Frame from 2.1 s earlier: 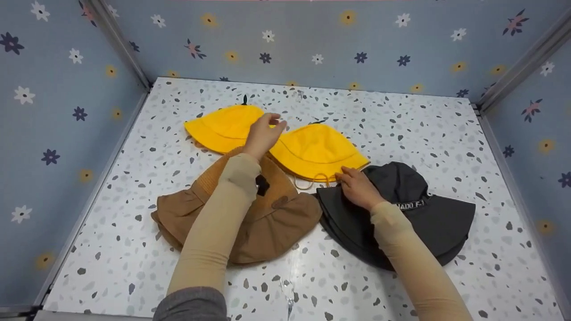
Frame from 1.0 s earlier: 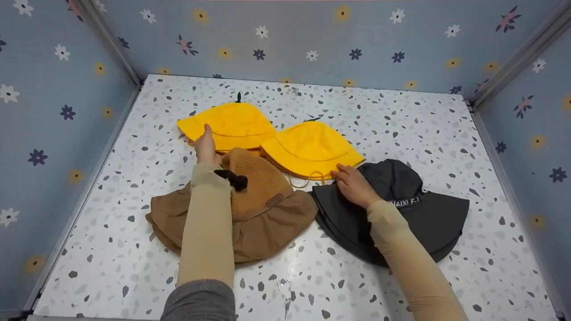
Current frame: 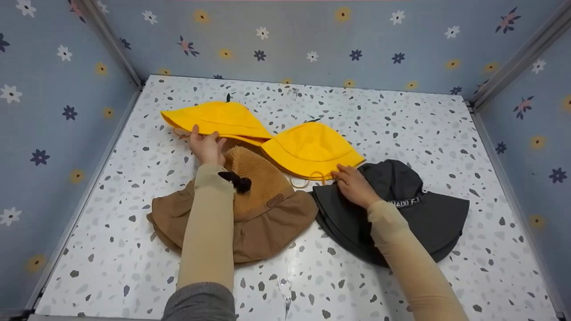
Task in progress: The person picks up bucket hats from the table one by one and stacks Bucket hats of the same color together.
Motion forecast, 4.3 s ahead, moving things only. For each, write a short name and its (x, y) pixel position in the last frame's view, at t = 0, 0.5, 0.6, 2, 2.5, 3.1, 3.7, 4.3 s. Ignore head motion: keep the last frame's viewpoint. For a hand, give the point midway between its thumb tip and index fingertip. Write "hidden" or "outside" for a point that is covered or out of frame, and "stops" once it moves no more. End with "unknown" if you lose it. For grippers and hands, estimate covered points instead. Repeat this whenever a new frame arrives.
yellow bucket hat with a dark sprout on top: (219, 120) (213, 108) (213, 108) (294, 102) (307, 104) (311, 104) (321, 111) (325, 115)
left hand: (201, 125) (196, 117) (196, 116) (268, 117) (283, 126) (280, 124) (242, 113) (248, 111)
right hand: (329, 171) (329, 171) (330, 170) (333, 131) (338, 130) (340, 130) (356, 131) (359, 134)

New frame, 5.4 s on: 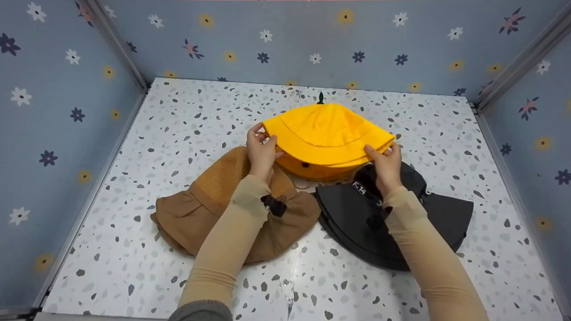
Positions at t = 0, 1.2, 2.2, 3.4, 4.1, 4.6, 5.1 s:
yellow bucket hat with a dark sprout on top: (327, 134) (321, 142) (318, 144) stops
left hand: (262, 125) (265, 137) (264, 138) (275, 128) (283, 148) (281, 149) unknown
right hand: (368, 137) (360, 142) (363, 145) (350, 141) (342, 151) stops

